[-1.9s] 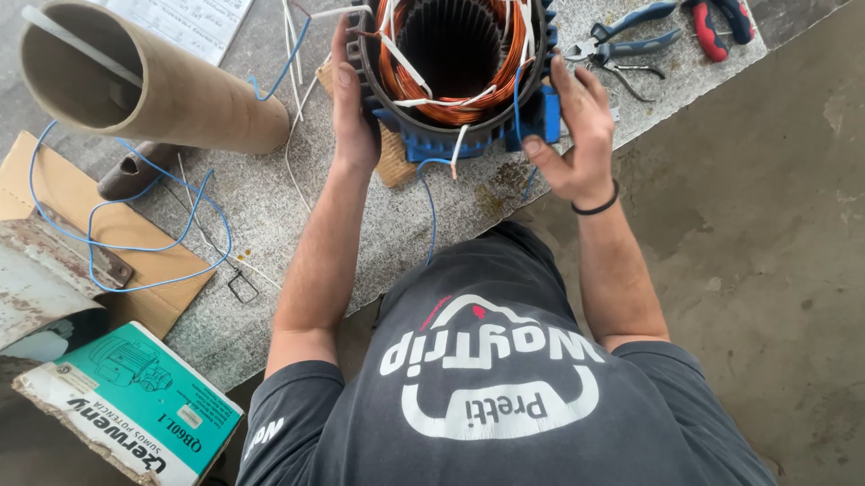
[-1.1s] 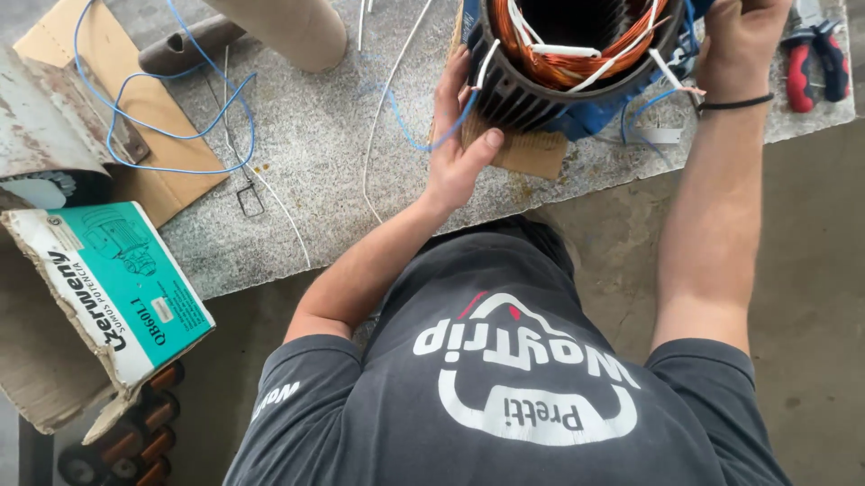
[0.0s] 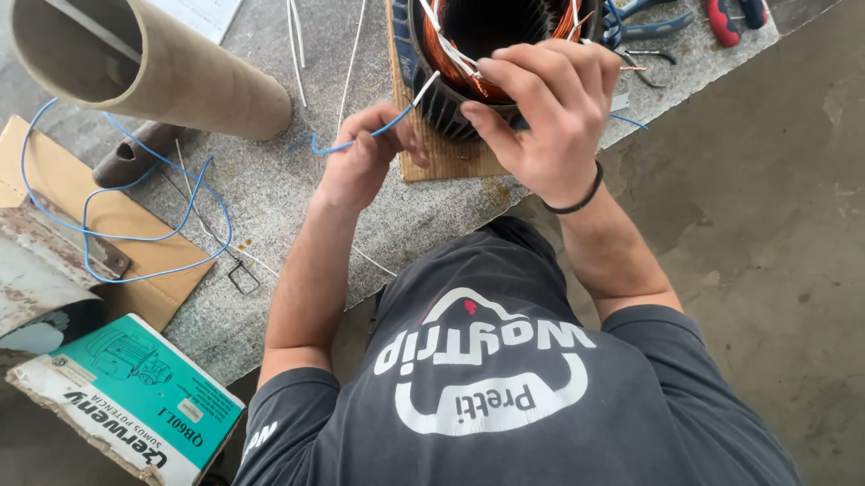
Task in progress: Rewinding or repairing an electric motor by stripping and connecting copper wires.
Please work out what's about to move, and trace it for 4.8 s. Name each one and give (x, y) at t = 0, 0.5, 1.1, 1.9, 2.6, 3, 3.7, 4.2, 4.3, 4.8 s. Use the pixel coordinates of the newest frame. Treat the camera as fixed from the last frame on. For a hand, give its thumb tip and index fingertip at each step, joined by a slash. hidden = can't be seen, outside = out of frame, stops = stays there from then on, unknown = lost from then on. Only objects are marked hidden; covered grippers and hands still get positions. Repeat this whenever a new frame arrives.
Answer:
flat steel knife: (620, 103) (620, 103) (620, 103) (620, 103) (620, 103) (620, 103) (620, 103) (620, 103) (620, 103) (564, 142)
twisted copper wire lead: (480, 74) (473, 128) (462, 142) (331, 106) (373, 122) (371, 124) (384, 154) (405, 168) (408, 171) (428, 169)
left hand: (355, 134)/(399, 139) (328, 143)/(378, 77) (437, 158)/(444, 168) (320, 119)/(322, 138) (376, 132)/(356, 152) (371, 132)/(350, 143) (379, 182)/(393, 196) (398, 194)/(404, 217) (398, 196)/(402, 223) (421, 187)/(424, 222)
right hand: (472, 99)/(496, 71) (461, 144)/(473, 145) (465, 197)/(461, 180) (463, 204)/(453, 195) (387, 115)/(381, 95) (390, 114)/(385, 101) (582, 168)/(586, 163) (602, 145)/(621, 120) (591, 159)/(613, 131) (578, 195)/(591, 188)

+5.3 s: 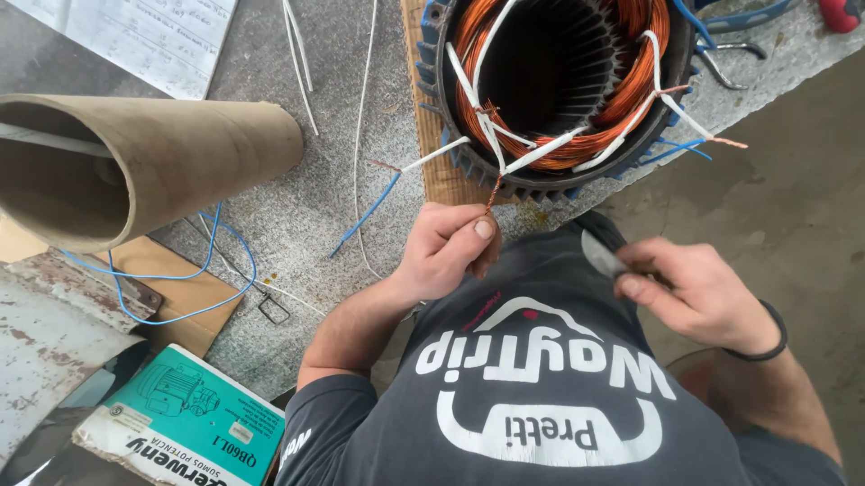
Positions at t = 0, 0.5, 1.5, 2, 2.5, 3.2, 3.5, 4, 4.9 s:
flat steel knife: (611, 263) (540, 206) (590, 196) (597, 182) (597, 211) (668, 230) (610, 221) (596, 253) (569, 221)
twisted copper wire lead: (493, 193) (496, 189) (508, 189) (515, 191) (507, 199) (501, 210) (499, 215) (496, 213) (493, 210)
left hand: (487, 218)/(485, 253) (489, 214)/(484, 248) (499, 213)/(477, 234) (506, 216)/(490, 228) (501, 226)/(484, 230) (495, 236)/(475, 245) (491, 235)/(480, 240) (495, 233)/(484, 239) (484, 234)/(471, 244)
right hand: (627, 283)/(620, 264) (557, 221)/(544, 185) (601, 223)/(585, 203) (612, 222)/(601, 185) (586, 226)/(593, 217) (613, 213)/(629, 201) (564, 238)/(601, 244) (560, 248)/(596, 239) (522, 245)/(534, 209)

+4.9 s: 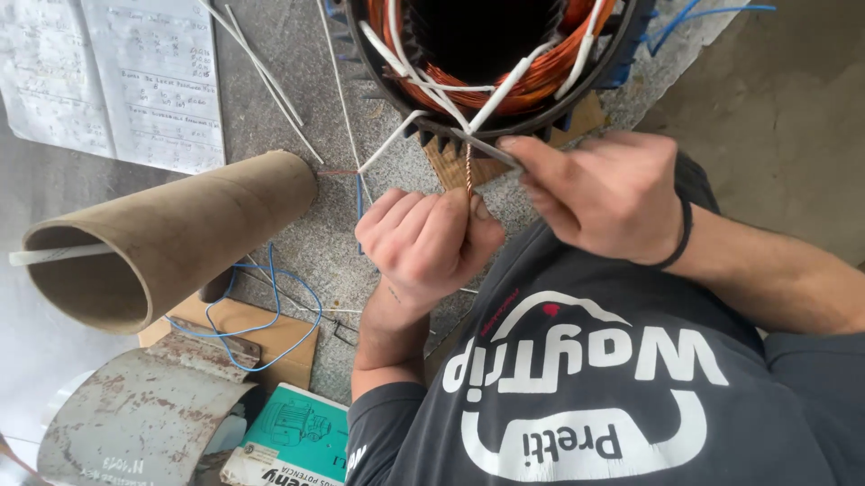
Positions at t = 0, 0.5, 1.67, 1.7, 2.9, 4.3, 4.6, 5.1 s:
flat steel knife: (497, 154) (500, 159) (491, 202) (499, 171) (444, 131) (446, 108) (452, 119) (448, 107)
twisted copper wire lead: (469, 165) (451, 161) (443, 168) (445, 170) (412, 142) (427, 138) (434, 140) (424, 137)
left hand: (469, 194)/(460, 210) (456, 189)/(452, 196) (452, 199)/(445, 204) (452, 200)/(446, 205) (407, 163)/(405, 170) (417, 165)/(408, 183) (411, 170)/(407, 184) (410, 171)/(403, 185)
right hand: (525, 189)/(512, 145) (517, 199)/(520, 177) (523, 206)/(530, 189) (526, 203)/(532, 185) (476, 149)/(478, 130) (473, 136)/(475, 119) (542, 122)/(521, 93) (542, 93)/(541, 64)

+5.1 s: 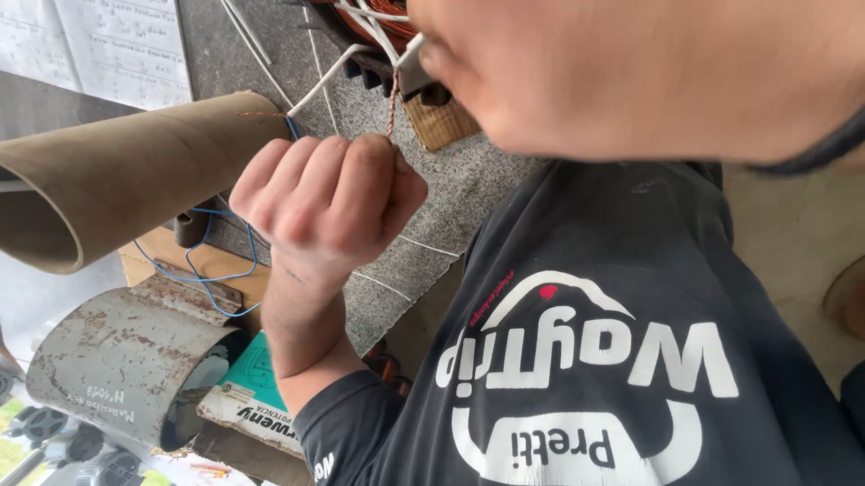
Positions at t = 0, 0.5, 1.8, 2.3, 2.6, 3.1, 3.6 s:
flat steel knife: (414, 68) hidden (388, 99) (517, 57) (361, 69) (307, 131) (268, 176)
twisted copper wire lead: (392, 105) (389, 121) (344, 77) (333, 105) (292, 110) (335, 118) hidden
left hand: (375, 147)/(367, 165) (378, 151)/(365, 176) (308, 133)/(305, 154) (314, 197)/(328, 203) (293, 141)/(373, 171) (346, 130)/(348, 166) (342, 150)/(344, 183)
right hand: (536, 49)/(534, 9) (476, 97)/(531, 84) (458, 96)/(459, 85) (558, 53)/(560, 26) (386, 81)/(370, 26) (240, 119)/(217, 105) (274, 128)/(265, 119)

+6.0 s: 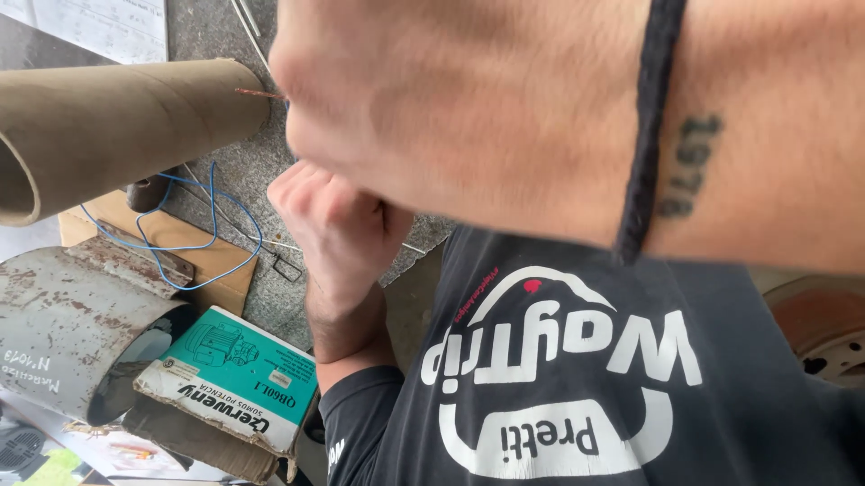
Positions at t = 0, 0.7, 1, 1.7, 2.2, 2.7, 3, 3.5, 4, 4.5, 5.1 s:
flat steel knife: hidden (407, 158) (418, 187) (429, 189) (397, 175) (443, 132) (440, 139) (431, 117) (423, 111) (403, 141) (395, 149)
twisted copper wire lead: hidden (381, 135) (403, 145) (400, 160) (371, 164) (383, 135) (376, 138) (378, 141) (381, 149) stops
left hand: (412, 160)/(380, 177) (388, 167)/(393, 177) (405, 172)/(403, 172) (409, 193)/(409, 189) (380, 204)/(407, 223) (376, 178)/(424, 218) (375, 180)/(425, 219) (376, 184)/(427, 219) (376, 191)/(427, 225) (378, 191)/(426, 229) (373, 195)/(417, 229)
right hand: (525, 75)/(547, 48) (473, 150)/(456, 127) (485, 170)/(444, 154) (461, 183)/(448, 168) (441, 182)/(421, 165) (508, 142)/(462, 127) (518, 139)/(460, 129) (497, 129)/(451, 121) (478, 139)/(447, 126) (449, 162)/(441, 145) (441, 172)/(429, 157)

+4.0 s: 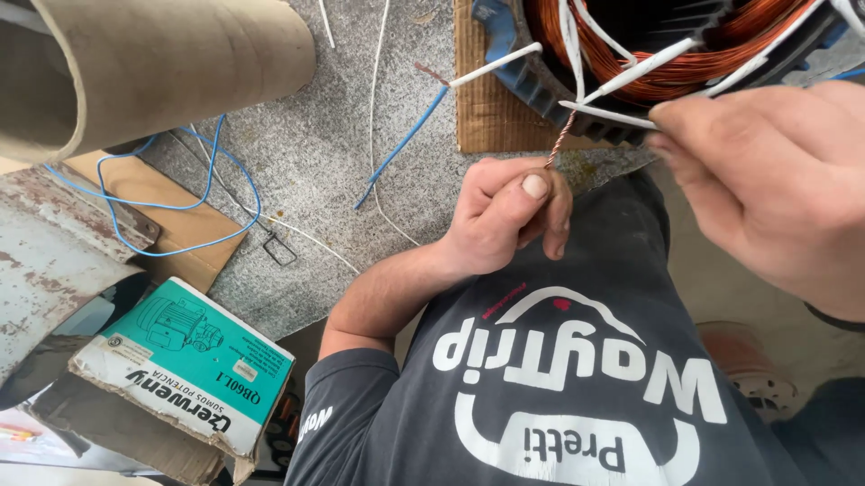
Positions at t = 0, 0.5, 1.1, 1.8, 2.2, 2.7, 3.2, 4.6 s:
flat steel knife: (622, 117) (611, 138) (597, 142) (606, 125) (594, 159) (595, 198) (602, 133) (593, 170)
twisted copper wire lead: (561, 138) (554, 144) (539, 141) (536, 141) (533, 143) (525, 144) (536, 133) (537, 128)
left hand: (537, 176)/(553, 225) (535, 177)/(543, 228) (520, 178)/(529, 225) (516, 181)/(525, 226) (509, 182)/(518, 228) (506, 180)/(513, 227) (521, 169)/(522, 217) (516, 162)/(520, 216)
right hand: (660, 161)/(653, 139) (643, 172)/(657, 154) (624, 178)/(636, 161) (623, 164)/(642, 144) (617, 185)/(633, 165) (605, 219)/(619, 172) (620, 161)/(652, 159) (625, 173)/(664, 164)

